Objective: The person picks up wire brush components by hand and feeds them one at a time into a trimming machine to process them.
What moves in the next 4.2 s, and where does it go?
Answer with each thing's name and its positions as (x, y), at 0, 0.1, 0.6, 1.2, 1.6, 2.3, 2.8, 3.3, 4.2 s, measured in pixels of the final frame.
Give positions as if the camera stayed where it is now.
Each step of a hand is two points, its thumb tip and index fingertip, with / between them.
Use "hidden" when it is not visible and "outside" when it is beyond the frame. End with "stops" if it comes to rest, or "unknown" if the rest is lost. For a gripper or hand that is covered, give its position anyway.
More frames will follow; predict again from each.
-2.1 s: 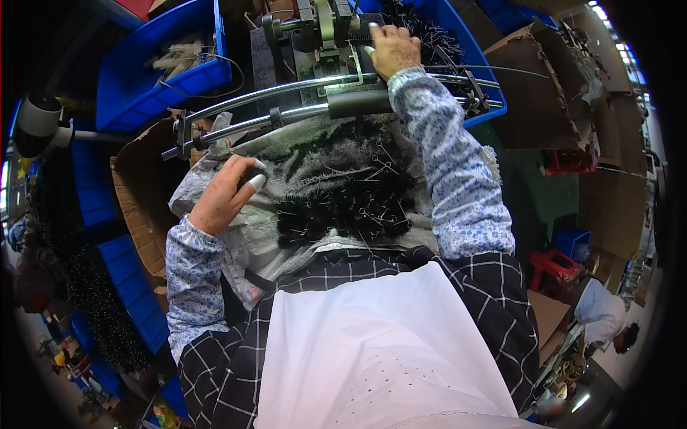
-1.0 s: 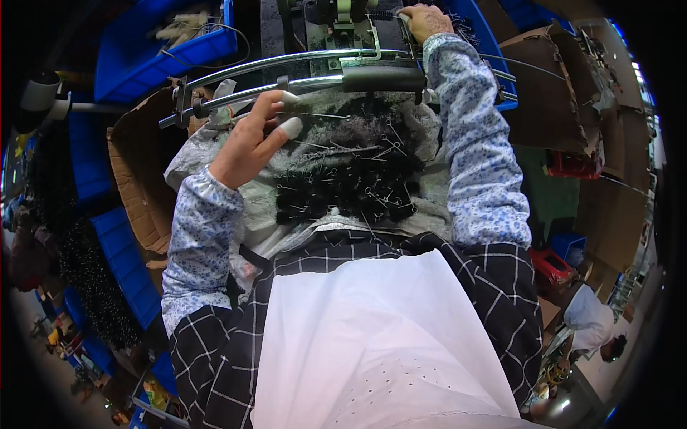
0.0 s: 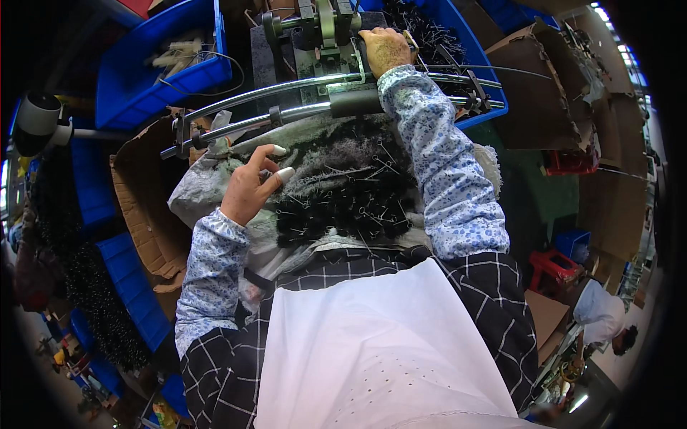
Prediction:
sliding machine carriage with dark sleeve: (363, 102) (363, 102) (363, 102) (319, 107) (361, 103) stops
black wire brush: (357, 38) (356, 37) (353, 36) (329, 40) (363, 41) hidden hidden hidden hidden
black wire brush: (277, 164) (278, 163) (285, 158) (277, 148) (274, 144) (324, 127) (359, 38) (356, 40) (364, 39)
black wire brush: hidden hidden hidden hidden hidden hidden hidden (292, 201) (262, 173)
left hand: (286, 174)/(278, 152) (287, 173)/(280, 150) (295, 171)/(287, 144) (290, 159)/(283, 136) (269, 156)/(273, 131) (317, 137)/(312, 120) (300, 224)/(301, 201) (281, 214)/(293, 199) (257, 186)/(268, 164)
right hand: (371, 42)/(364, 34) (370, 41)/(362, 34) (364, 45)/(358, 29) (343, 51)/(348, 44) (374, 48)/(380, 43) (336, 130)/(326, 113) (373, 42)/(367, 36) (366, 46)/(371, 27) (375, 49)/(381, 42)

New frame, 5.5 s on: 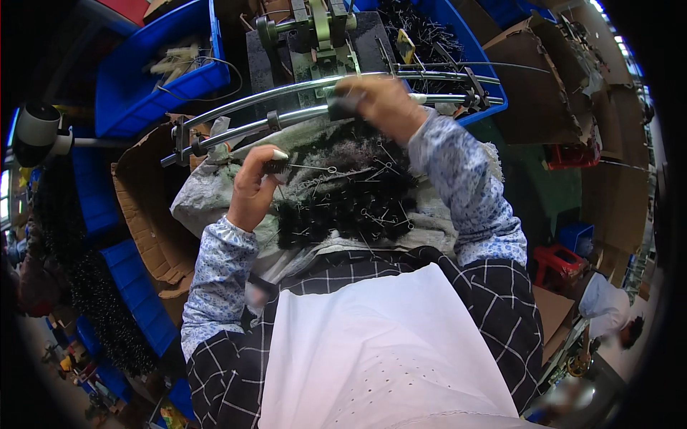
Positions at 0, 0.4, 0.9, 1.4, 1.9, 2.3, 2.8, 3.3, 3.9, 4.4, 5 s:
sliding machine carriage with dark sleeve: (350, 105) (350, 105) (350, 105) (322, 108) (366, 104) (366, 104) (366, 104) (366, 104) (366, 104) (366, 104) (337, 109)
black wire brush: (341, 106) (359, 37) (357, 36) (330, 41) (366, 36) hidden hidden hidden hidden hidden hidden
black wire brush: (279, 165) (289, 174) (282, 161) (279, 152) (276, 148) (305, 136) (371, 42) (360, 37) (357, 38) (362, 39) (343, 42)
black wire brush: hidden hidden hidden hidden hidden hidden hidden (289, 162) (289, 159) (275, 147) (274, 150)
left hand: (283, 177)/(284, 157) (284, 187)/(289, 167) (284, 171)/(281, 151) (288, 165)/(279, 142) (277, 157)/(275, 139) (308, 148)/(305, 127) (300, 181)/(306, 158) (291, 171)/(294, 151) (297, 169)/(296, 148) (285, 155)/(282, 136) (275, 152)/(279, 138)
right hand: (350, 96)/(341, 85) (375, 41)/(367, 34) (370, 43)/(365, 28) (342, 52)/(347, 44) (385, 36)/(388, 33) (404, 47)/(402, 36) (377, 50)/(377, 42) (373, 40)/(367, 34) (368, 42)/(364, 37) (374, 49)/(381, 34) (355, 50)/(360, 45)

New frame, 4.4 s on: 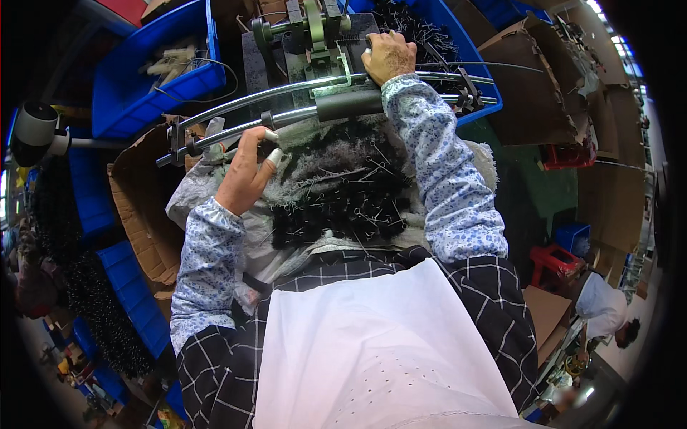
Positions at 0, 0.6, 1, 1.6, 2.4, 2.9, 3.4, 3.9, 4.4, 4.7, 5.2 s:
sliding machine carriage with dark sleeve: (354, 104) (328, 110) (356, 103) stops
black wire brush: (353, 41) (334, 44) hidden hidden hidden hidden hidden hidden hidden hidden hidden
black wire brush: (267, 148) (266, 151) (289, 149) (380, 175) (432, 280) (430, 280) (437, 230) (363, 47) (350, 41) (350, 41) (357, 42)
black wire brush: hidden hidden hidden hidden hidden hidden hidden hidden (351, 217) (327, 221) (302, 201)
white woven sack: (311, 179) (311, 179) (311, 179) (311, 179) (345, 207) (352, 208) (365, 206) (328, 188) stops
pile of black wire brushes: (339, 211) (339, 211) (339, 211) (339, 211) (339, 211) (335, 201) (342, 187) (338, 190) (340, 202) stops
left hand: (277, 156)/(274, 137) (267, 153)/(271, 139) (279, 151)/(278, 128) (372, 184)/(369, 159) (277, 309)/(281, 289) (378, 245)/(401, 229) (329, 209)/(356, 193) (344, 220)/(361, 215) (341, 229)/(359, 209) (341, 225)/(340, 207) (307, 212)/(311, 189)
right hand: (366, 51)/(372, 36) (347, 52)/(352, 47) (380, 33)/(383, 32) (381, 192)/(385, 161) (432, 285)/(424, 274) (429, 289)/(420, 279) (438, 244)/(424, 227) (377, 53)/(366, 40) (360, 45)/(353, 34) (360, 44)/(354, 35) (367, 52)/(373, 38)

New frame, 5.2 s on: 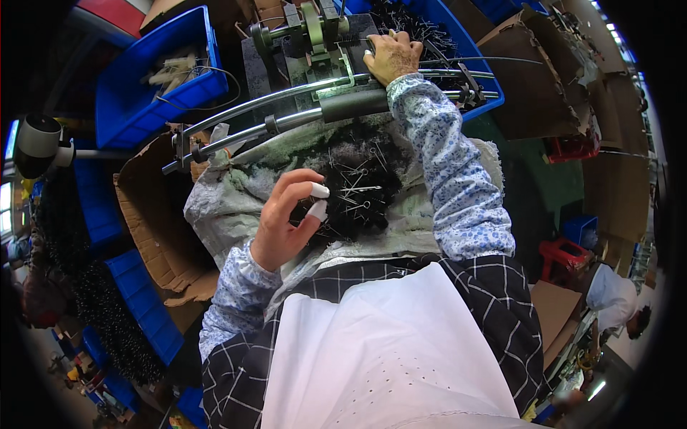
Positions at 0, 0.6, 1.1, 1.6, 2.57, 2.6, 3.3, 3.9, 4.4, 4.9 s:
sliding machine carriage with dark sleeve: (359, 104) (319, 114) (365, 103) (365, 103) (365, 103) (365, 103) (340, 107) (362, 102) stops
black wire brush: (357, 42) (324, 46) hidden hidden hidden hidden hidden hidden hidden hidden
black wire brush: (310, 204) (320, 176) (343, 159) (339, 133) (349, 42) (349, 43) (340, 44) (363, 40) hidden hidden
black wire brush: hidden hidden hidden hidden hidden hidden (334, 169) (301, 148) (345, 137) (360, 41)
left hand: (316, 214)/(319, 191) (311, 196)/(310, 169) (327, 173)/(330, 152) (334, 153)/(334, 131) (334, 193)/(338, 173) (334, 192)/(338, 171) (325, 182)/(338, 164) (302, 164)/(301, 136) (338, 152)/(344, 124) (319, 178)/(312, 159)
right hand: (368, 52)/(374, 38) (340, 53)/(342, 50) (383, 33)/(384, 30) (344, 133)/(334, 129) (359, 44)/(354, 38) (360, 44)/(353, 38) (350, 56)/(355, 43) (368, 47)/(374, 41) (402, 43)/(399, 32) (367, 45)/(361, 36)

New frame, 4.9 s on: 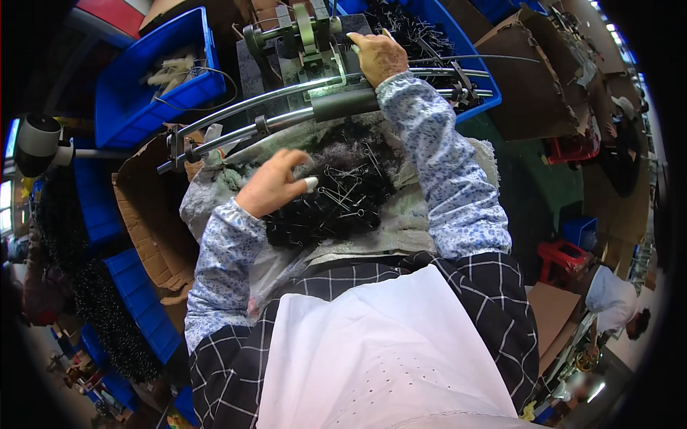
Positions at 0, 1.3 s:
sliding machine carriage with dark sleeve: (349, 103) (301, 113)
black wire brush: (349, 42) (310, 47)
left hand: (308, 178)/(301, 160) (297, 189)/(300, 171)
right hand: (356, 45)/(350, 37) (324, 54)/(325, 49)

